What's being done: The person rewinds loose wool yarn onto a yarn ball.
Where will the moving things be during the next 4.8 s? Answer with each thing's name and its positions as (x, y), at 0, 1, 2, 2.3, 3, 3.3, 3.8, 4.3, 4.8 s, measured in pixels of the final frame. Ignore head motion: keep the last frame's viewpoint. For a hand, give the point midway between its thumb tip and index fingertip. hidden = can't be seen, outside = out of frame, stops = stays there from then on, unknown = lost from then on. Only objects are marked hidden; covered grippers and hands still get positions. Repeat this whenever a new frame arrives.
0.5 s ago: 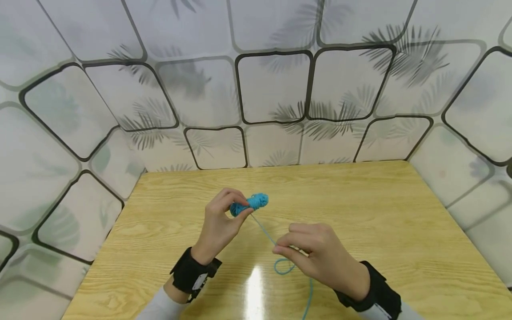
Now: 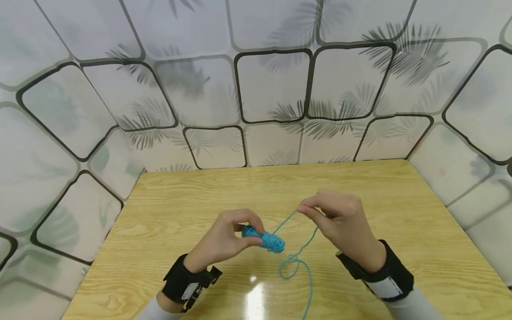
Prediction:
blue yarn ball: (264, 238) (253, 203) (272, 261) (270, 277) (254, 202) (254, 202) (268, 236) (277, 258) (261, 206)
left hand: (263, 240) (246, 209) (270, 253) (265, 262) (242, 206) (249, 209) (266, 236) (269, 253) (252, 210)
right hand: (298, 212) (266, 254) (296, 217) (294, 208) (267, 248) (268, 255) (288, 229) (284, 217) (270, 235)

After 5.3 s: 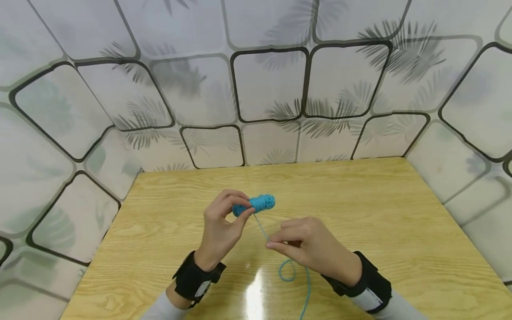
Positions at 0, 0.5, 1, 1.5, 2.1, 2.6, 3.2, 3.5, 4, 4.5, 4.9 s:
blue yarn ball: (254, 205) (257, 221) (264, 246) (256, 211) (258, 221) (268, 249) (270, 238) (258, 210) (253, 206) (259, 225) (276, 263)
left hand: (253, 210) (255, 224) (252, 239) (246, 213) (258, 224) (267, 250) (258, 236) (249, 214) (252, 213) (259, 230) (267, 261)
right hand: (268, 247) (287, 223) (282, 217) (259, 247) (268, 243) (280, 214) (272, 224) (267, 235) (267, 238) (281, 227) (281, 211)

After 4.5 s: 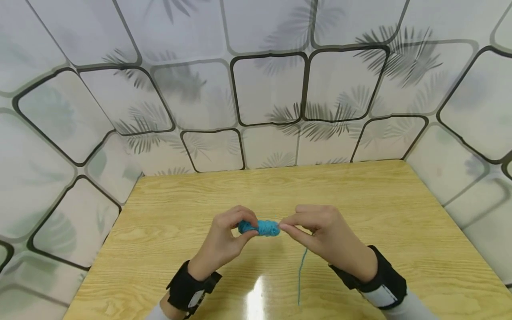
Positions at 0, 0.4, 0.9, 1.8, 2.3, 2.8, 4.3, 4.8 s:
blue yarn ball: (259, 228) (275, 265) (265, 228) (254, 214) (261, 224) (278, 258) (257, 213) (258, 219)
left hand: (259, 232) (267, 264) (252, 231) (252, 220) (260, 230) (270, 259) (251, 219) (257, 224)
right hand: (280, 229) (281, 214) (271, 230) (266, 247) (275, 239) (279, 222) (266, 249) (270, 247)

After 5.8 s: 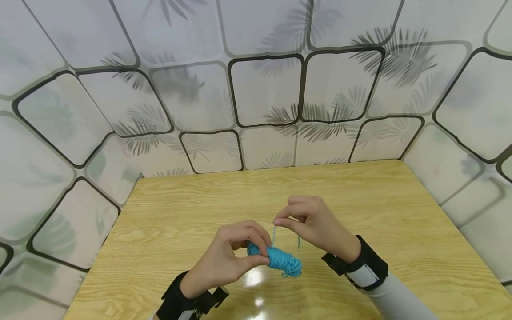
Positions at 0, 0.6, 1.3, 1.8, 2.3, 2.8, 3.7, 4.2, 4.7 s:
blue yarn ball: (275, 259) (260, 215) (257, 214) (270, 252) (270, 252) (258, 222) (251, 214) (258, 227) (269, 247)
left hand: (267, 257) (249, 218) (256, 219) (267, 253) (260, 250) (246, 220) (249, 219) (258, 232) (261, 244)
right hand: (274, 224) (261, 230) (266, 241) (275, 225) (270, 229) (263, 237) (263, 245) (270, 234) (271, 230)

